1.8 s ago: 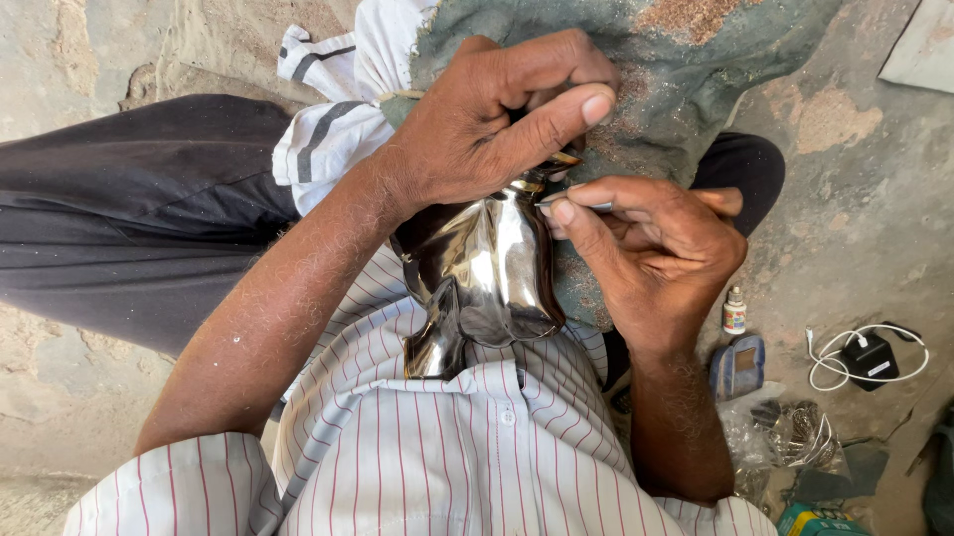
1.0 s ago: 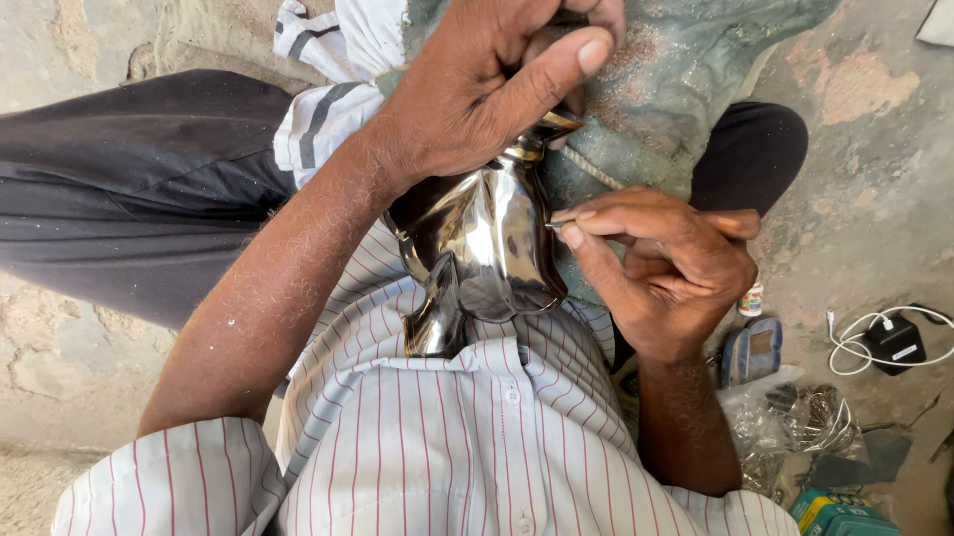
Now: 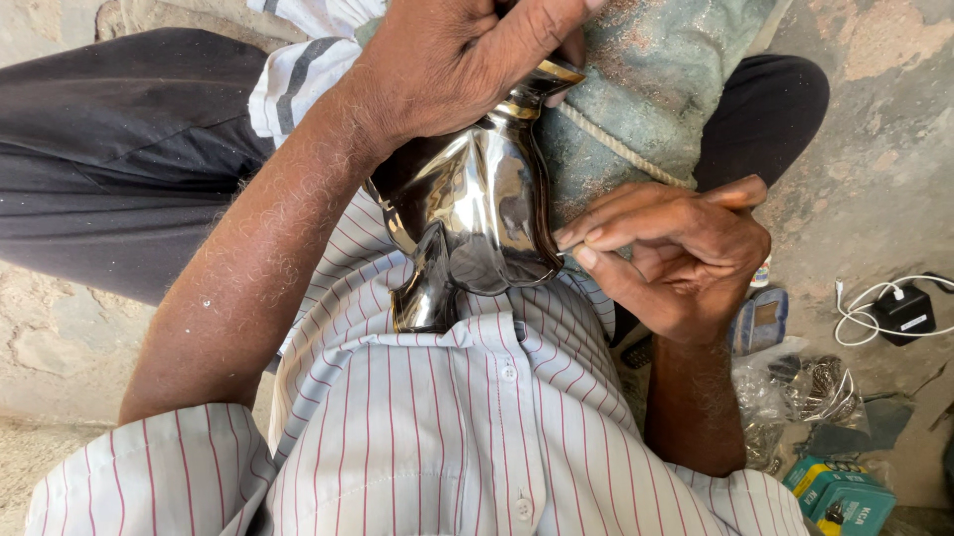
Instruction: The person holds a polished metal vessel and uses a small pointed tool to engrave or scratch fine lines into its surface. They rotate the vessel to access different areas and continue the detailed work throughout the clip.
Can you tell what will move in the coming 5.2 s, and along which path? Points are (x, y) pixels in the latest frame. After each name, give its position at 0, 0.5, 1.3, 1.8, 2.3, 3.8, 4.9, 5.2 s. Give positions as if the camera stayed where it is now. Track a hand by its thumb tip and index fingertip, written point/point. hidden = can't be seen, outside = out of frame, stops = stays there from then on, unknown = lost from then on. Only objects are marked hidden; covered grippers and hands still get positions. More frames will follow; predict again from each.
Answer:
polished metal vase: (465, 205) (451, 188) (450, 189) (452, 193) (453, 194) hidden (444, 159) (469, 85)
small pointed engraving tool: (593, 244) (589, 153) (567, 124) (573, 166) (577, 205) (589, 244) (616, 333) (589, 312)
left hand: (553, 15)/(574, 33) outside outside outside outside unknown
right hand: (592, 251)/(609, 237) (570, 162)/(598, 138) (550, 128)/(573, 118) (562, 174)/(584, 167) (561, 213)/(584, 205) (576, 243)/(594, 242) (608, 333)/(614, 332) (586, 312)/(601, 309)

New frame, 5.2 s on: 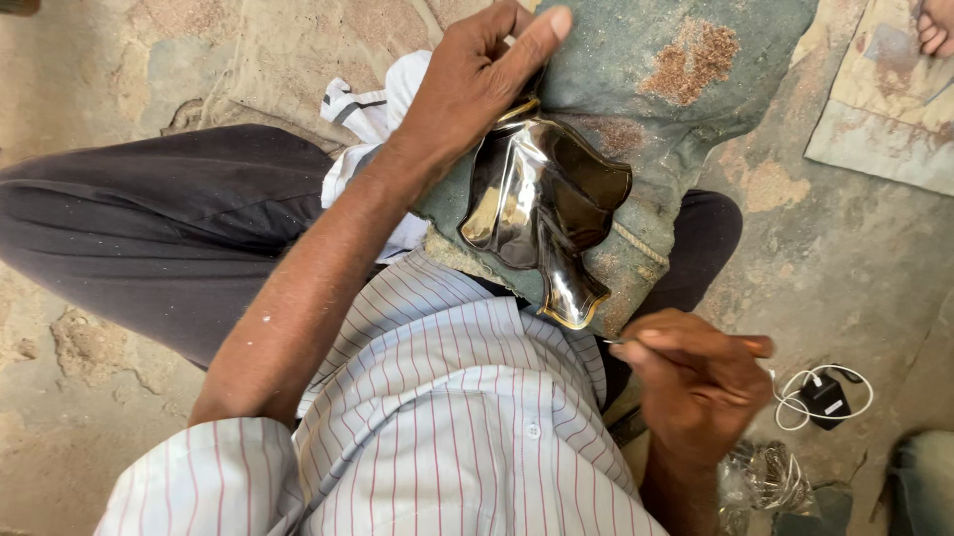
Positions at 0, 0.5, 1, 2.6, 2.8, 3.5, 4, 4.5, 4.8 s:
polished metal vase: (543, 191) (530, 191) (548, 179) (553, 212) (528, 203) (517, 210) (503, 210) (482, 205) (506, 202)
small pointed engraving tool: (641, 344) (601, 296) (673, 142) (675, 275) (632, 250) (629, 201) (641, 204) (614, 217) (612, 185)
left hand: (552, 37)/(535, 66) (487, 80)/(501, 87) (472, 91)/(492, 81) (608, 83)/(581, 87) (537, 61)/(494, 93) (509, 52)/(476, 104) (503, 47)/(475, 96) (490, 39)/(462, 87) (495, 39)/(470, 92)
right hand: (636, 346)/(653, 339) (585, 277)/(594, 280) (658, 132)/(677, 126) (659, 271)/(683, 258) (621, 248)/(641, 246) (621, 204)/(641, 198) (639, 205)/(655, 206) (613, 215)/(633, 213) (604, 193)/(624, 187)

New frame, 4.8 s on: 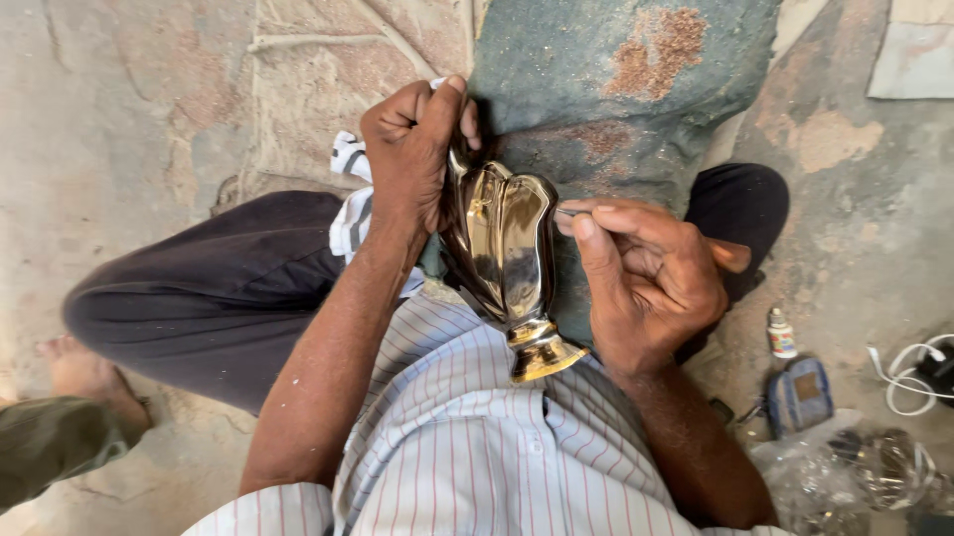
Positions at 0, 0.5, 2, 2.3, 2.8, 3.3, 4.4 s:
polished metal vase: (501, 241) (517, 239) (523, 242) (519, 242) (515, 243) (513, 239) (523, 248)
small pointed engraving tool: (596, 214) (622, 203) (615, 223) (613, 241) (609, 275) (604, 295) (646, 258)
left hand: (454, 82)/(440, 140) (459, 78)/(438, 145) (464, 83)/(454, 146) (462, 82)/(455, 149) (466, 87)/(475, 136) (463, 97)/(477, 127) (486, 86)/(455, 149)
right hand: (591, 224)/(610, 216) (617, 203)/(634, 192) (611, 225)/(627, 223) (606, 239)/(622, 234) (602, 278)/(618, 273) (596, 296)/(612, 296) (628, 259)/(650, 243)

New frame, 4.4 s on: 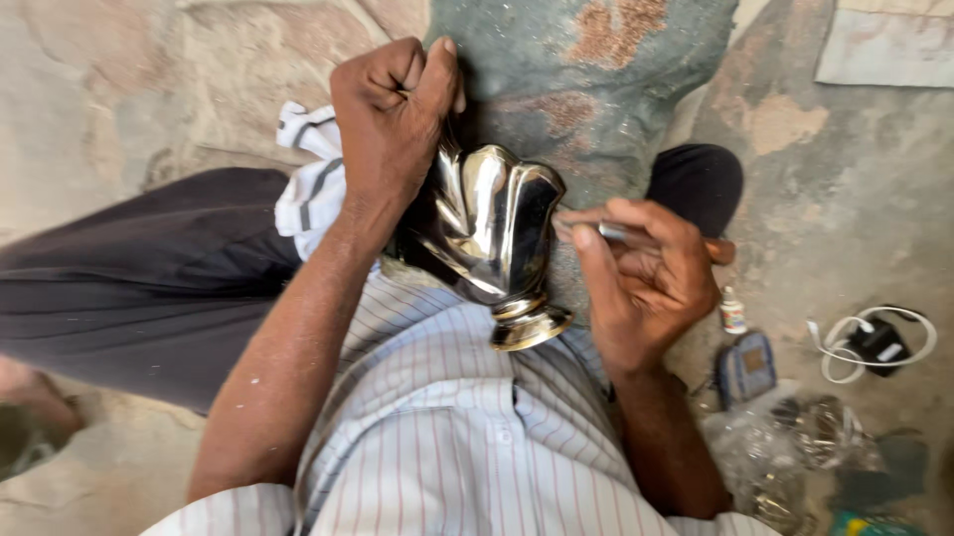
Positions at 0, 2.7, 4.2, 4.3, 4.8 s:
small pointed engraving tool: (611, 231) (588, 306) (617, 266) (612, 270) (560, 204)
left hand: (443, 44)/(410, 114) (518, 96)/(506, 89) (487, 74)/(503, 89) (472, 64)/(491, 93) (468, 63)/(492, 106)
right hand: (593, 232)/(615, 215) (586, 301)/(596, 301) (624, 270)/(638, 266) (610, 267)/(625, 258) (556, 209)/(570, 190)

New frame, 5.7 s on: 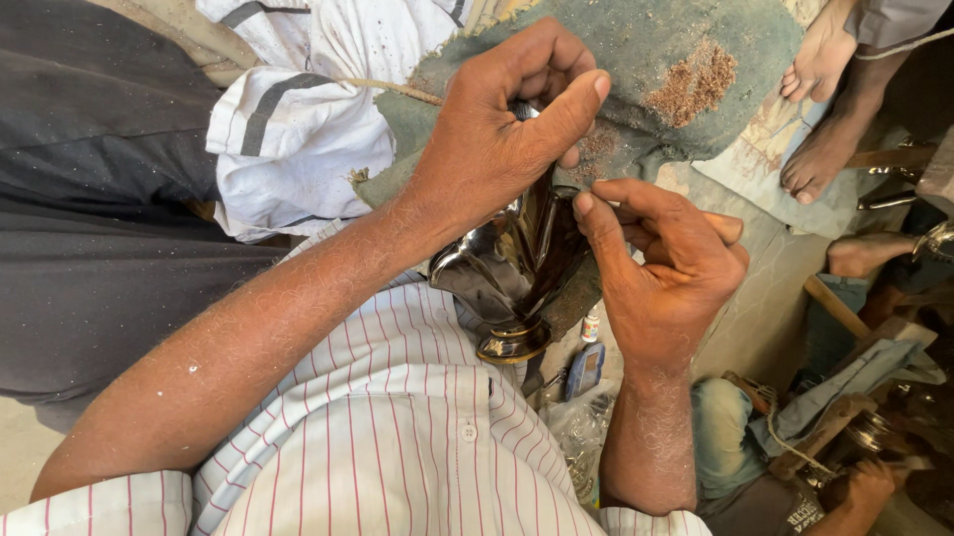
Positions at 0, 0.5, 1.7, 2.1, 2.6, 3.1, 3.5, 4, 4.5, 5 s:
small pointed engraving tool: (605, 201) (607, 212) (584, 235) (577, 245) (579, 243) (574, 255) (572, 270) (570, 274) (568, 278) (563, 292)
left hand: (598, 85)/(587, 91) (595, 105)/(585, 114) (597, 98)/(592, 103) (590, 91)/(576, 122) (592, 94)/(568, 141) (576, 102)/(583, 128) (583, 101)/(582, 130) (571, 107)/(578, 136) (570, 116)/(573, 142) (577, 115)/(582, 142)
right hand: (584, 200)/(605, 186) (587, 210)/(606, 197) (582, 234)/(599, 228) (574, 246)/(591, 248) (576, 244)/(591, 245) (573, 255)/(588, 256) (571, 268)/(586, 269) (563, 275)/(582, 277) (565, 277)/(581, 281) (560, 288)/(574, 296)

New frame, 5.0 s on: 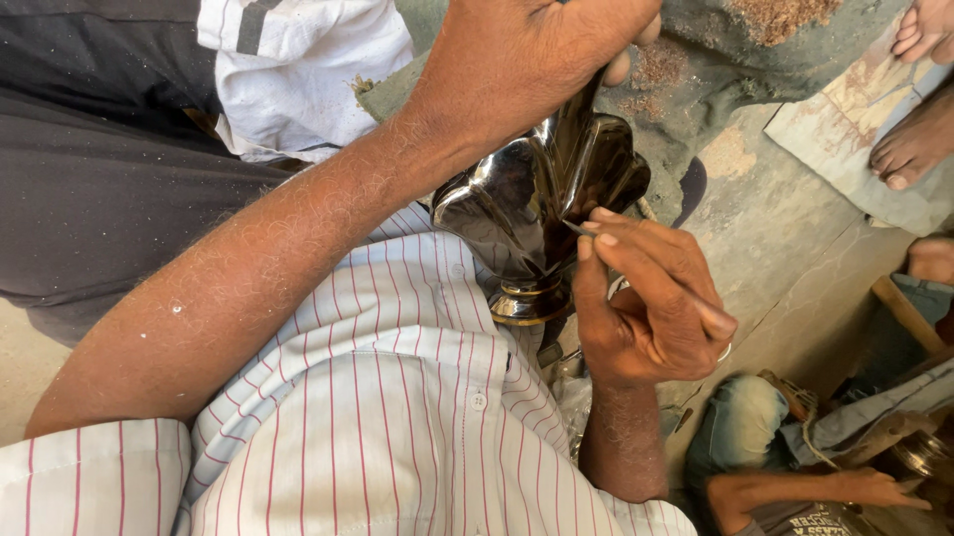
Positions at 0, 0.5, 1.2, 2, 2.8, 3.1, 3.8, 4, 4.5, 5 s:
small pointed engraving tool: (593, 235) (640, 149) (645, 140) (622, 197) (615, 198) (610, 210) (653, 217) (631, 198) (642, 187) (605, 206)
left hand: outside/(641, 37) outside outside outside/(642, 24) outside/(641, 21) outside/(635, 39) outside/(601, 12) outside/(593, 0) outside/(608, 6) outside/(586, 30)
right hand: (589, 232)/(606, 238) (629, 153)/(656, 156) (639, 140)/(662, 140) (622, 199)/(641, 201) (616, 196)/(638, 198) (610, 207)/(630, 211) (635, 218)/(678, 211) (621, 193)/(651, 200) (628, 178)/(653, 187) (599, 211)/(621, 218)

